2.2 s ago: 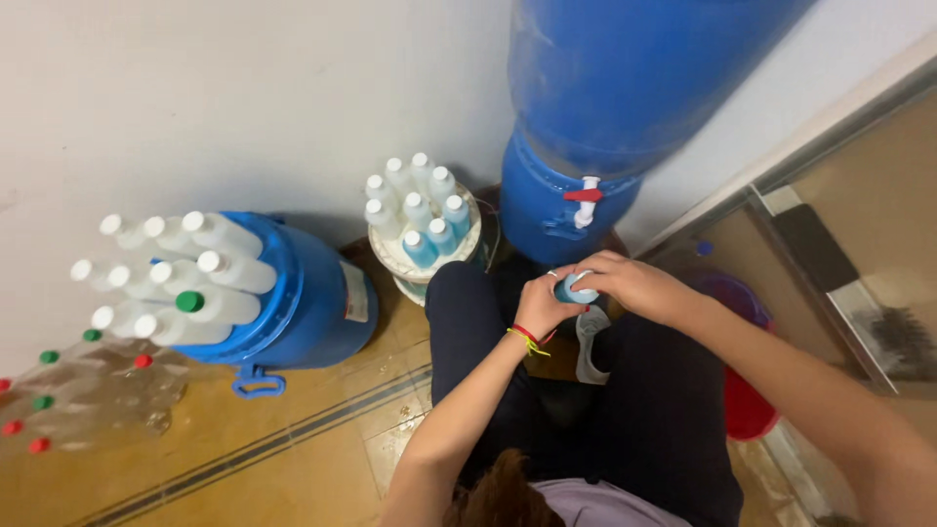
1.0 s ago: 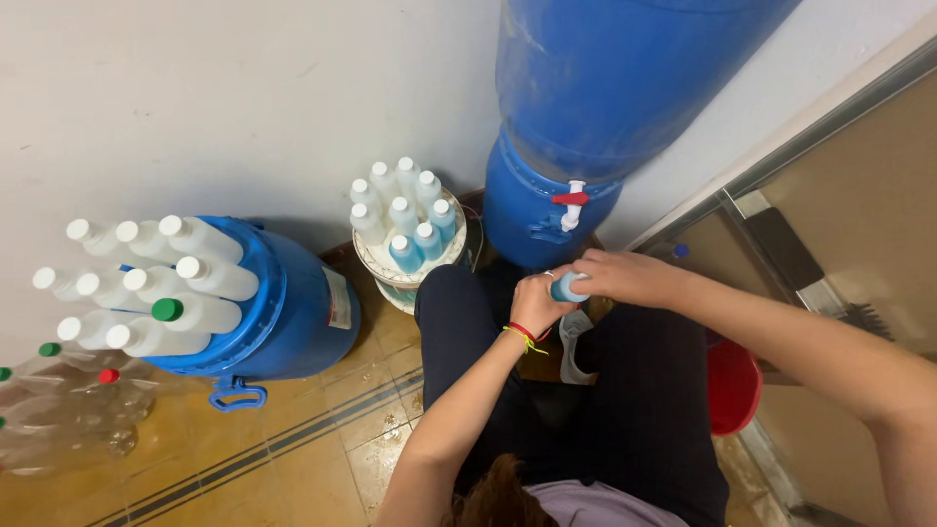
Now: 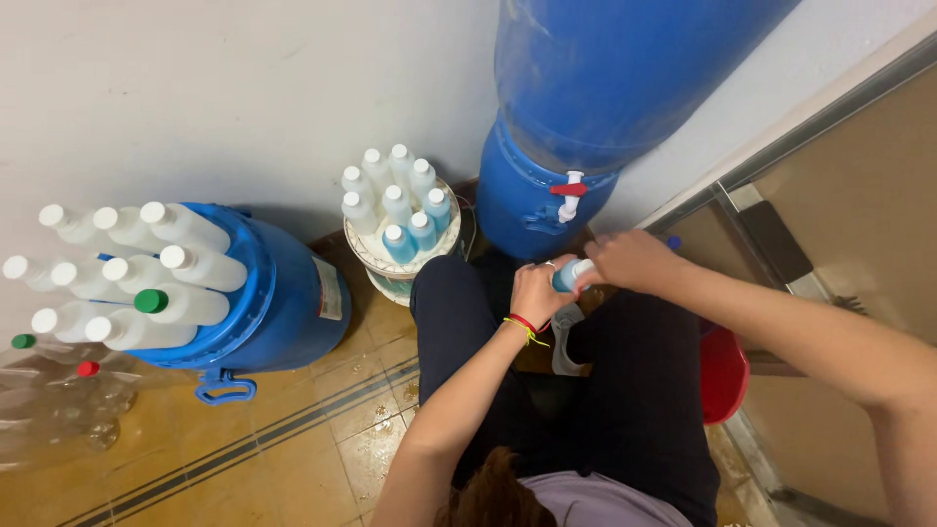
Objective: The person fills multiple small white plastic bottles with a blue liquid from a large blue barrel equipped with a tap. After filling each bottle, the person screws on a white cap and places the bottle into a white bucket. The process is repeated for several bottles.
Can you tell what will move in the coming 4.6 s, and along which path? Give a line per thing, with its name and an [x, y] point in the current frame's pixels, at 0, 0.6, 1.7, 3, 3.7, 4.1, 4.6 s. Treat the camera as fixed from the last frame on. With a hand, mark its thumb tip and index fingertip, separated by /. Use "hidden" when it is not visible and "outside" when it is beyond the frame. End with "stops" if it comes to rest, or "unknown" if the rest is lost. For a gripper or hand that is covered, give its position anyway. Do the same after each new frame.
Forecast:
small white plastic bottle: [568, 277] [568, 276] [388, 211] [358, 240] stops
small white plastic bottle: [360, 214] [360, 214] [360, 214] [360, 214] [360, 214] [349, 206] [306, 194]
white bottle cap: [583, 271] [580, 273] [374, 209] [352, 231] [358, 226] stops
white bottle cap: [351, 201] [351, 201] [351, 201] [351, 201] [351, 201] [343, 196] [293, 188]
left hand: [586, 294]/[567, 274] [583, 290]/[576, 255] [435, 233]/[373, 189] [371, 253]/[347, 224] [327, 241]/[328, 218] [350, 202]/[331, 204] [300, 204]/[282, 187]
right hand: [577, 284]/[606, 260] [593, 275]/[588, 268] [579, 273]/[587, 250] [535, 301]/[529, 296] [533, 301]/[528, 298] [534, 300]/[530, 296] [538, 293]/[533, 287]

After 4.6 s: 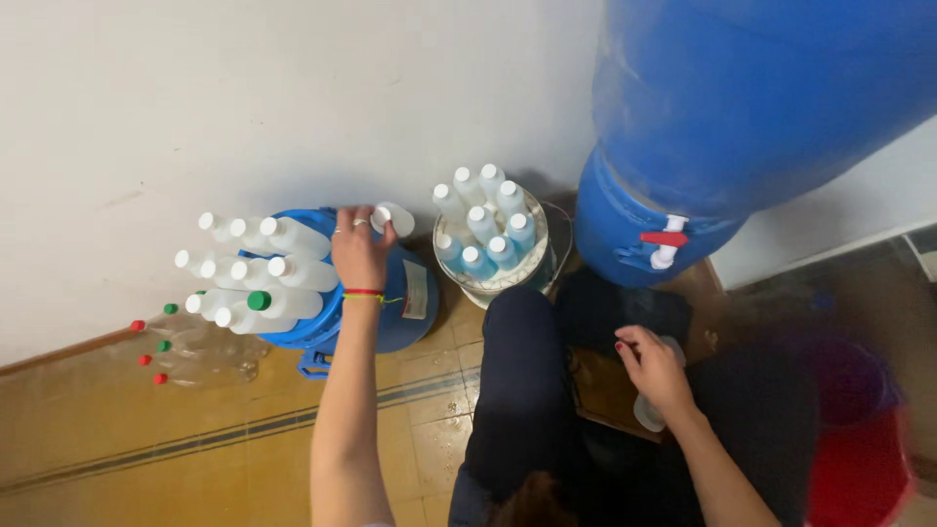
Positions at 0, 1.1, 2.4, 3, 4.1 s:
small white plastic bottle: [392, 220] [665, 344] [657, 345] [651, 289] [658, 279]
white bottle cap: [379, 217] [693, 343] hidden hidden hidden
left hand: [388, 227]/[373, 211] [671, 371]/[660, 322] [654, 375]/[669, 336] [644, 309]/[642, 270] [656, 301]/[651, 264]
right hand: [619, 346]/[615, 337] [693, 317]/[716, 355] [676, 261]/[680, 234] [682, 251]/[668, 244] [688, 243]/[677, 248]

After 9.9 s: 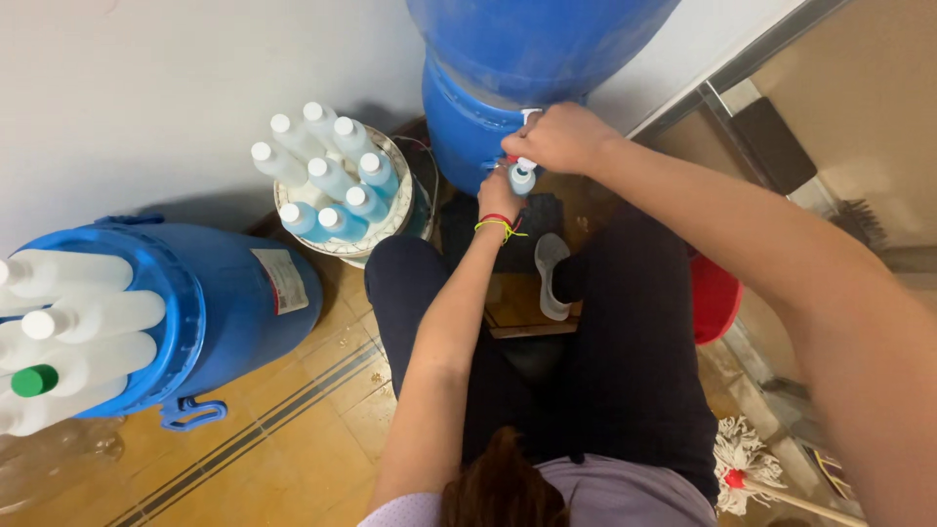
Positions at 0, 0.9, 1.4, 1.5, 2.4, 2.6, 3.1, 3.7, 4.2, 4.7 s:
small white plastic bottle: [521, 179] [521, 180] [521, 182] [520, 184] [524, 256] [525, 255] [533, 251] [534, 246] [534, 248] [432, 224]
white bottle cap: hidden hidden hidden hidden [539, 253] [546, 258] [550, 248] [549, 248] [548, 243] [418, 215]
left hand: [525, 198]/[511, 167] [523, 201]/[513, 164] [525, 204]/[513, 171] [524, 203]/[513, 172] [542, 278]/[530, 230] [545, 277]/[532, 230] [544, 274]/[541, 228] [543, 268]/[538, 225] [545, 268]/[539, 225] [463, 252]/[418, 197]
right hand: [522, 149]/[524, 141] [535, 146]/[535, 141] [521, 156]/[530, 129] [522, 169]/[530, 131] [532, 258]/[523, 234] [538, 271]/[527, 247] [541, 270]/[549, 240] [555, 263]/[570, 242] [535, 259]/[565, 241] [563, 238]/[557, 251]

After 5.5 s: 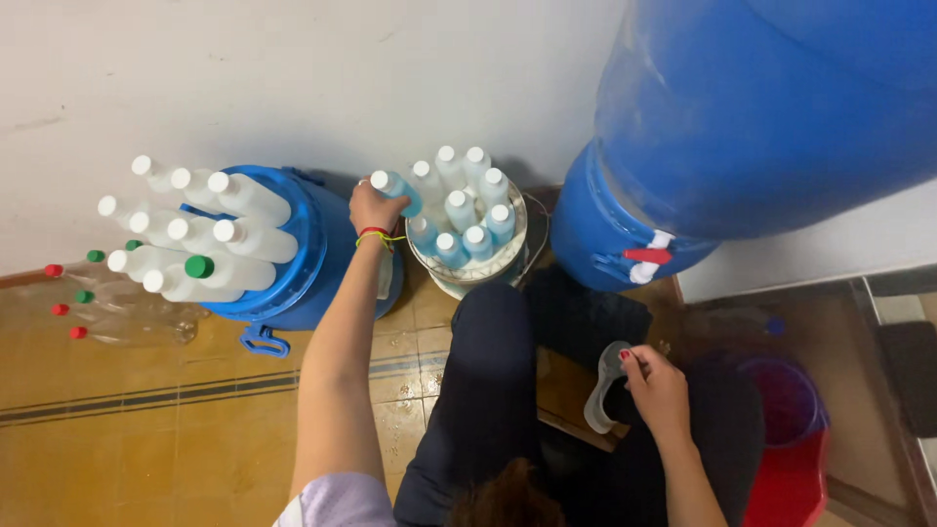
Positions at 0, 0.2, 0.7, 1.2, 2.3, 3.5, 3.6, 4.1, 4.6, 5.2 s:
small white plastic bottle: [398, 193] [403, 196] [412, 200] [414, 199] hidden [418, 209] stops
small white plastic bottle: [461, 211] [461, 211] [461, 211] [461, 211] [460, 206] [605, 324] [594, 330] [602, 324] [604, 311] [595, 306]
white bottle cap: [381, 180] [388, 183] [402, 193] [407, 192] hidden [412, 199] stops
white bottle cap: [457, 199] [457, 199] [457, 199] [457, 199] [454, 189] [586, 294] [590, 311] [584, 301] hidden hidden
left hand: [411, 199]/[381, 182] [411, 207]/[392, 200] [427, 212]/[397, 202] [432, 213]/[401, 202] [456, 213]/[462, 191] [616, 301]/[577, 294] [628, 303]/[622, 275] [606, 312]/[605, 291] [576, 300]/[596, 293] [605, 328]/[598, 293]
right hand: [624, 356]/[622, 359] [624, 353]/[618, 364] [619, 354]/[613, 364] [619, 357]/[614, 364] [623, 358]/[621, 360] [596, 340]/[622, 310] [582, 342]/[612, 310] [590, 340]/[617, 308] [580, 332]/[616, 300] [634, 280]/[648, 235]

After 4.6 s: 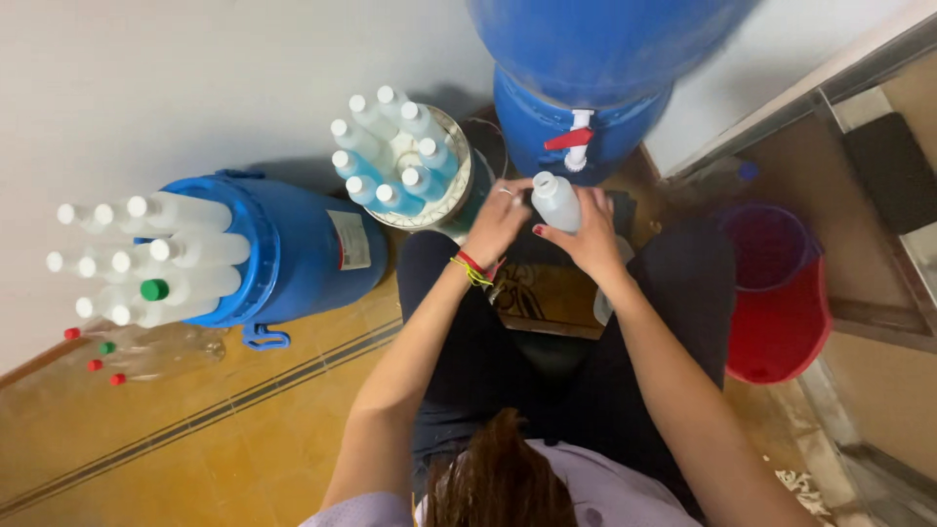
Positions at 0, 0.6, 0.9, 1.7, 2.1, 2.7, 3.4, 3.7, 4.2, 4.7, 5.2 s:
small white plastic bottle: [556, 203] [560, 203] [574, 185] [576, 175] stops
red tap handle: [570, 139] [562, 142] [561, 139] [570, 139] [575, 146] [574, 159] [578, 158] [577, 159] stops
left hand: [520, 201]/[538, 187] [573, 221]/[559, 189] [585, 202]/[565, 177] [587, 195]/[566, 170] stops
right hand: [537, 231]/[565, 188] [570, 162]/[570, 110] [582, 130]/[582, 130] [584, 140]/[576, 136] [589, 149]/[584, 147] [587, 150]/[579, 139] [587, 142]/[586, 131] [585, 140]/[584, 131] stops

